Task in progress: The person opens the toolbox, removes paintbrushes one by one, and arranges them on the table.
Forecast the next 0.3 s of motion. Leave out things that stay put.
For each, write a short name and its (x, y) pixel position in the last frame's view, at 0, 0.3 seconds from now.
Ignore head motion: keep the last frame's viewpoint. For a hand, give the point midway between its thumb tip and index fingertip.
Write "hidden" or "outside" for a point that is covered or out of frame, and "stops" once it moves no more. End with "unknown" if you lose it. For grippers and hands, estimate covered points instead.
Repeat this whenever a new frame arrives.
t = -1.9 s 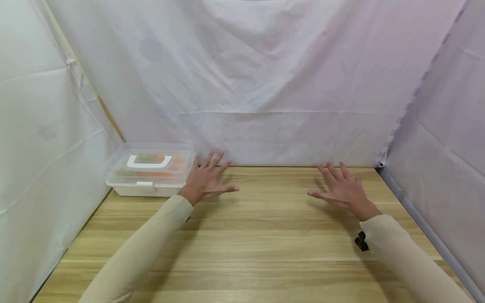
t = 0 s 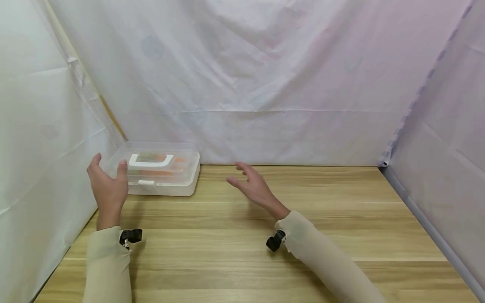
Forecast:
right hand: (231, 170) (221, 167)

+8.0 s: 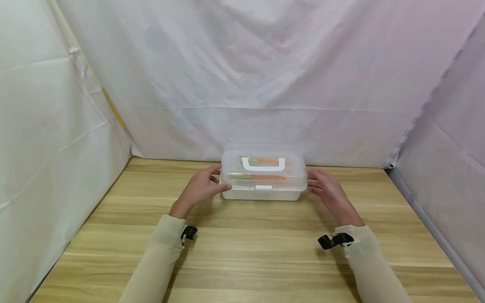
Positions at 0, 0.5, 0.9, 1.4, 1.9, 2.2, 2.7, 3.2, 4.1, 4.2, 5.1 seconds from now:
right hand: (307, 169) (314, 161) (285, 180) (272, 204) (271, 199) stops

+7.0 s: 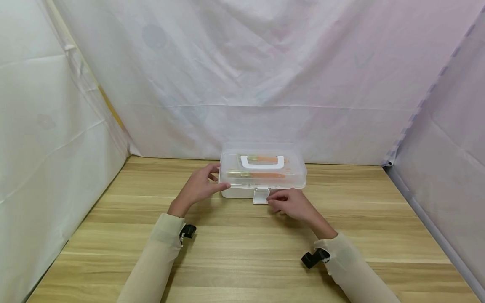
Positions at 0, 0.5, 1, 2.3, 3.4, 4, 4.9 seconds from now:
right hand: (269, 203) (271, 204) (293, 176) (300, 175) (300, 179) (302, 183) (304, 184)

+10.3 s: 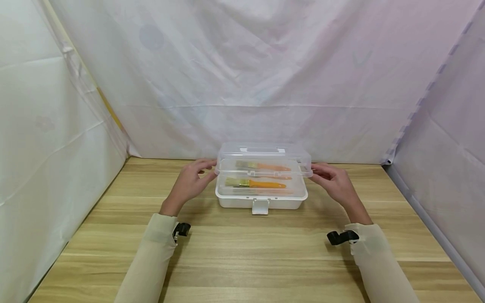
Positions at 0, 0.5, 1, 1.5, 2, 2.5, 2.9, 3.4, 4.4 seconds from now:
white plastic toolbox with clear lid: (263, 178) (263, 179) (263, 182) (263, 185) (263, 188) stops

